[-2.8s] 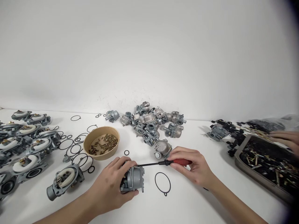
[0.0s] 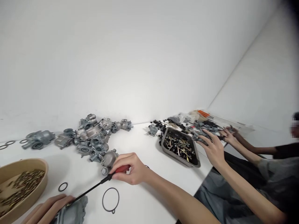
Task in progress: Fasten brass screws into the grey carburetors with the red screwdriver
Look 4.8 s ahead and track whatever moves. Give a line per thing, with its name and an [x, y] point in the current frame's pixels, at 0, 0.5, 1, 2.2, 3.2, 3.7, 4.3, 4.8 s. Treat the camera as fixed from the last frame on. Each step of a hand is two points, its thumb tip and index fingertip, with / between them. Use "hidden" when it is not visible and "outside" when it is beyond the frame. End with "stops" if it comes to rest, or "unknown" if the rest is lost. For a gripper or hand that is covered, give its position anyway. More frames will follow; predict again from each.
red-handled screwdriver: [107, 179] [109, 175] [107, 174] [107, 172] [104, 175] [103, 173] [102, 176] [105, 174]
grey carburetor with bowl cover: hidden hidden [67, 222] [63, 223] [61, 222] [60, 221] [61, 219] [62, 218]
right hand: [111, 180]/[111, 176] [109, 181]/[112, 174] [113, 170]/[113, 167] [115, 165]/[117, 165] [108, 170]/[115, 167] [110, 170]/[113, 168] [109, 173]/[109, 171] [110, 170]/[109, 169]

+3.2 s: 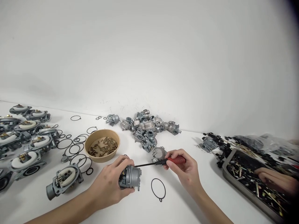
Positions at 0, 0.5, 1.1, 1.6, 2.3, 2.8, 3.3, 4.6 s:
right hand: [168, 160]/[172, 160] [168, 162]/[169, 160] [167, 163]/[165, 162] [166, 161]/[163, 160] [169, 159]/[165, 157] [169, 160]/[166, 159] [171, 161]/[164, 162] [169, 164]/[166, 162]

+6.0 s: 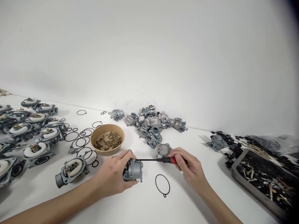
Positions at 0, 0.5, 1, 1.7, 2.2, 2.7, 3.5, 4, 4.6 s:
right hand: [176, 155]/[170, 158] [176, 156]/[170, 157] [174, 162]/[170, 158] [176, 158]/[170, 156] [176, 156]/[172, 154] [176, 157]/[172, 153] [179, 153]/[171, 154] [173, 161]/[171, 155] [176, 156]/[171, 157]

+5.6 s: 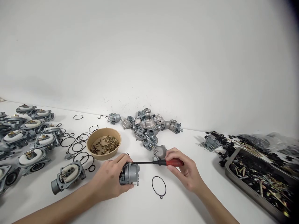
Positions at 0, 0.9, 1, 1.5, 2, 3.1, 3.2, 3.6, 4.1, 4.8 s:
right hand: [168, 163]/[167, 161] [168, 164]/[164, 156] [171, 161]/[165, 157] [171, 161]/[166, 161] [167, 164]/[166, 163] [164, 162]/[163, 160] [164, 159]/[163, 161] [160, 163]/[161, 163] [162, 162]/[163, 163] [164, 160]/[164, 161]

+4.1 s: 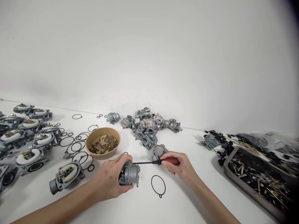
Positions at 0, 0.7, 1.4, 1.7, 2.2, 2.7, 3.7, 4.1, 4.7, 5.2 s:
right hand: [161, 161]/[162, 162] [163, 159]/[163, 160] [162, 161]/[163, 162] [163, 161]/[164, 162] [162, 163]/[161, 161] [163, 164]/[163, 162] [166, 163]/[166, 161] [164, 163]/[163, 161] [169, 162]/[164, 158] [170, 155]/[164, 159]

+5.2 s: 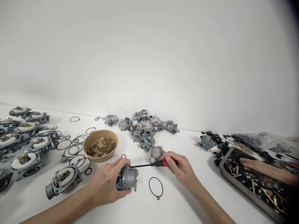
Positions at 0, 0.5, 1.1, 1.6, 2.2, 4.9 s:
right hand: [167, 156]/[161, 161] [165, 163]/[160, 161] [165, 163]/[161, 160] [167, 158]/[161, 162] [166, 161]/[162, 162] [166, 160]/[163, 163]

